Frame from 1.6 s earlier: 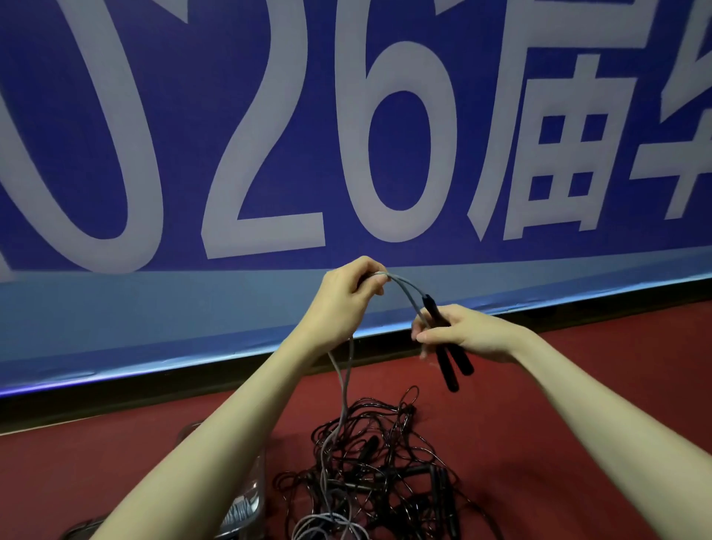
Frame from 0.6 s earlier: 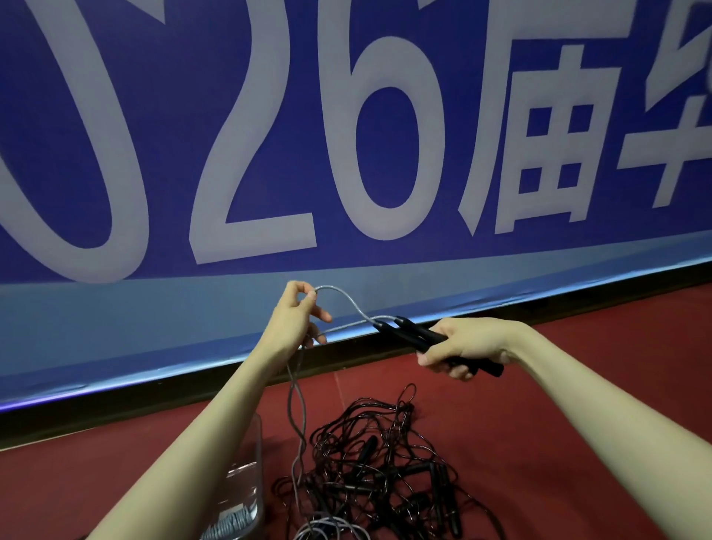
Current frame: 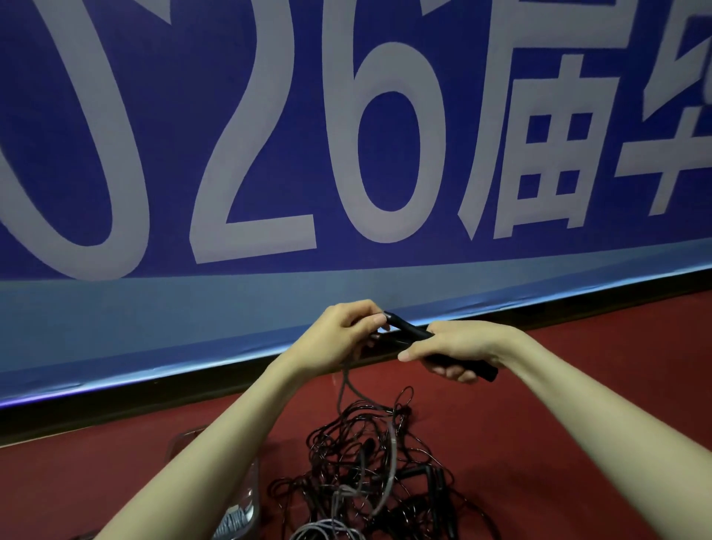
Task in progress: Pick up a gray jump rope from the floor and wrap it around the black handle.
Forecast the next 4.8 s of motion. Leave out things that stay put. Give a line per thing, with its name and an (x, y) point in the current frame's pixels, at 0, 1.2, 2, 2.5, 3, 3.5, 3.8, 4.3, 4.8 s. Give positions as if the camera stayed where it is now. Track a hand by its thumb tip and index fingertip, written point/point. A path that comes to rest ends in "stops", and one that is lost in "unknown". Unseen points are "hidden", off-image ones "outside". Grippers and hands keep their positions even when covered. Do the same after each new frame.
gray jump rope with black handles: (432, 345) (478, 225) (478, 244) (403, 305) (394, 316) (384, 288) (381, 291) (318, 285) (316, 223)
left hand: (384, 315)/(390, 325) (394, 313)/(387, 335) (385, 331)/(380, 351) (377, 271)/(364, 275) (372, 284)/(349, 310) (353, 265)/(328, 303) (346, 269)/(324, 310) (290, 263)/(289, 309) (274, 227)/(288, 246)
right hand: (396, 358)/(438, 364) (461, 229)/(459, 247) (453, 249)/(460, 254) (409, 330)/(414, 321) (400, 334)/(384, 321) (396, 282)/(403, 277) (394, 268)/(409, 279) (339, 245)/(362, 261) (351, 191)/(349, 206)

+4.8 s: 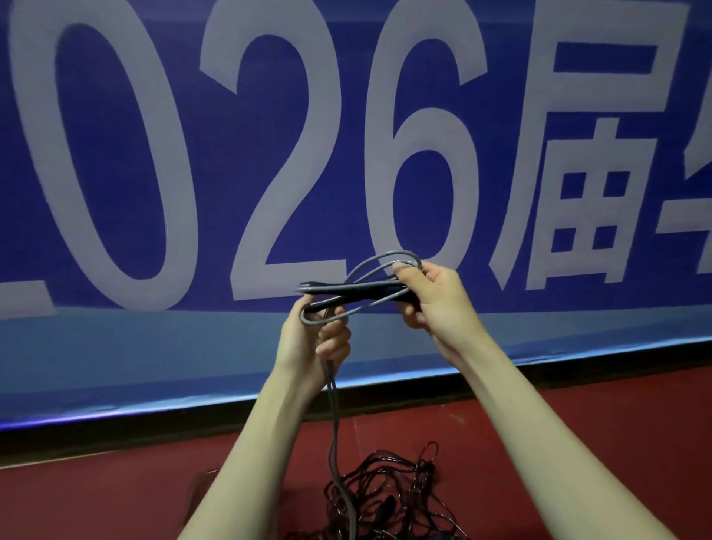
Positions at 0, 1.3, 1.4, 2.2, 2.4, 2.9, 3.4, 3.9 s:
gray jump rope with black handles: (362, 293) (386, 340) (382, 346) (371, 385) (364, 363) (394, 298) (414, 299) (398, 348)
left hand: (321, 292)/(335, 316) (392, 342)/(387, 353) (384, 333)/(379, 344) (387, 349)/(379, 356) (379, 345)/(379, 356) (392, 332)/(400, 347) (390, 335)/(392, 356) (396, 351)/(392, 358)
right hand: (396, 265)/(394, 280) (398, 317)/(417, 335) (392, 322)/(412, 342) (389, 355)/(402, 370) (395, 338)/(394, 356) (420, 300)/(413, 310) (441, 305)/(433, 314) (410, 340)/(413, 346)

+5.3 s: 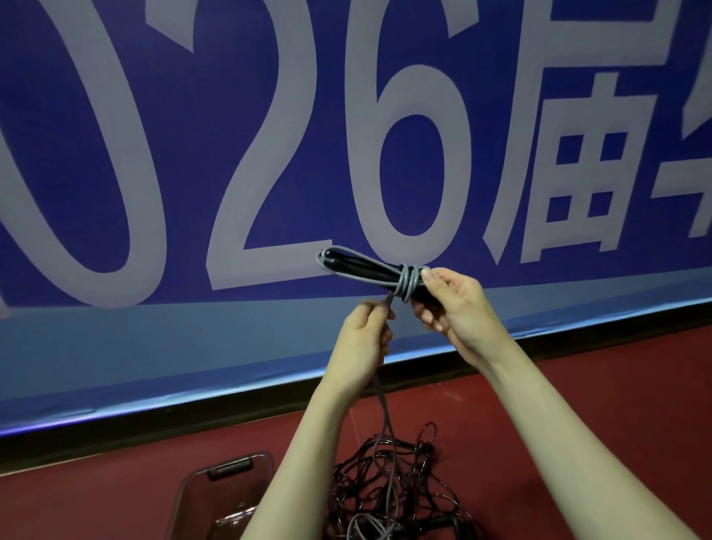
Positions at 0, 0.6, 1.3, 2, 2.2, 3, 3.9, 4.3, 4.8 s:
gray jump rope with black handles: (383, 276) (423, 285) (397, 374) (373, 303) (398, 272) (465, 286) (395, 366) (377, 331) (396, 272)
left hand: (383, 303)/(391, 319) (406, 334)/(385, 347) (390, 334)/(389, 338) (380, 314)/(391, 330) (393, 326)/(415, 345) (411, 323)/(387, 343) (351, 288)/(352, 316) (365, 330)/(354, 345) (386, 303)/(372, 340)
right hand: (421, 270)/(406, 289) (452, 279)/(450, 290) (416, 340)/(428, 353) (409, 285)/(405, 304) (437, 265)/(425, 279) (499, 286)/(489, 300) (418, 333)/(427, 347) (411, 304)/(416, 317) (440, 263)/(430, 275)

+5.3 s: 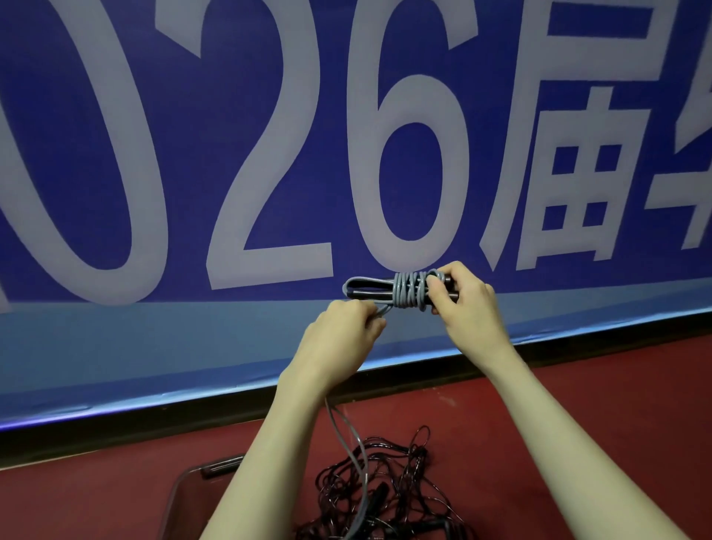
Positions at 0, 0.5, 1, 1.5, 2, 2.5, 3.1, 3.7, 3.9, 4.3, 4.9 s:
gray jump rope with black handles: (402, 289) (400, 327) (404, 342) (374, 349) (388, 284) (441, 291) (436, 325) (407, 277) (403, 275) (399, 288) (395, 294)
left hand: (377, 315)/(366, 332) (387, 322)/(376, 326) (394, 328)/(380, 341) (376, 307)/(374, 341) (360, 311)/(379, 328) (416, 320)/(399, 333) (412, 313)/(400, 318) (389, 288)/(396, 263) (388, 276)/(392, 254) (399, 291)/(406, 262) (383, 288)/(378, 323)
right hand: (431, 275)/(432, 289) (420, 301)/(436, 317) (426, 305)/(440, 324) (398, 300)/(412, 321) (422, 278)/(418, 292) (481, 280)/(482, 301) (456, 282)/(468, 303) (452, 258)/(448, 276) (456, 249)/(451, 274) (449, 254)/(447, 277) (429, 270)/(433, 289)

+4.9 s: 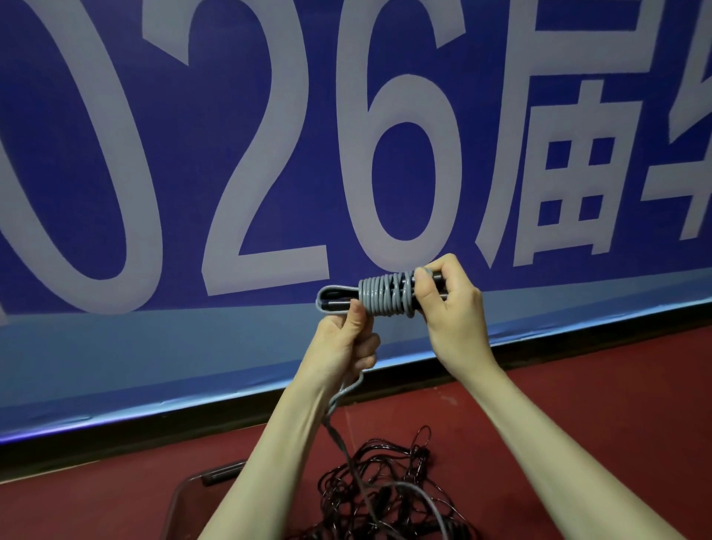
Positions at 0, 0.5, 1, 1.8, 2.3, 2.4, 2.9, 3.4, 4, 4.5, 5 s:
gray jump rope with black handles: (383, 295) (394, 295) (395, 330) (388, 310) (399, 288) (397, 287) (377, 301) (381, 302) (385, 304) (387, 310) (397, 315)
left hand: (369, 290)/(368, 325) (375, 301)/(384, 338) (376, 339)/(361, 347) (358, 282)/(362, 321) (375, 308)/(377, 294) (372, 289)/(375, 292) (343, 283)/(339, 302) (348, 283)/(347, 292) (367, 283)/(362, 304) (366, 293)/(370, 306) (375, 313)/(371, 310)
right hand: (416, 270)/(421, 289) (422, 274)/(426, 281) (417, 293)/(432, 305) (421, 278)/(431, 300) (445, 270)/(447, 290) (446, 263)/(441, 286) (412, 298)/(412, 297) (403, 290)/(371, 283) (400, 296)/(403, 295) (386, 299)/(380, 273) (404, 307)/(392, 297)

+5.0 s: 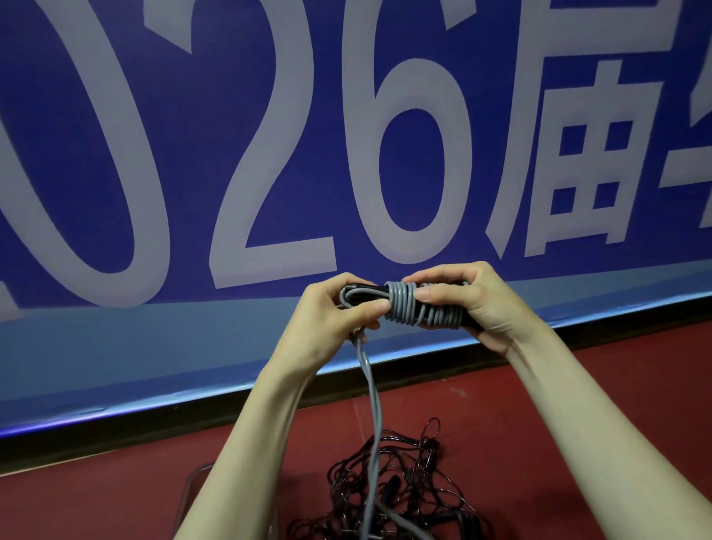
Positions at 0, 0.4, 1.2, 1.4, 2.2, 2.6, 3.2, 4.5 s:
gray jump rope with black handles: (408, 305) (412, 319) (394, 319) (401, 307) (397, 315) (398, 317) (405, 339) (402, 319)
left hand: (386, 303)/(381, 300) (397, 326)/(389, 322) (375, 310)/(375, 314) (379, 317)/(384, 316) (376, 304)/(373, 338) (374, 301)/(340, 341) (382, 328)/(380, 333) (366, 318)/(358, 324)
right hand: (415, 296)/(403, 286) (409, 306)/(408, 305) (389, 323)/(381, 304) (400, 305)/(396, 291) (387, 331)/(382, 296) (390, 323)/(387, 297) (404, 350)/(397, 324) (395, 328)/(372, 291)

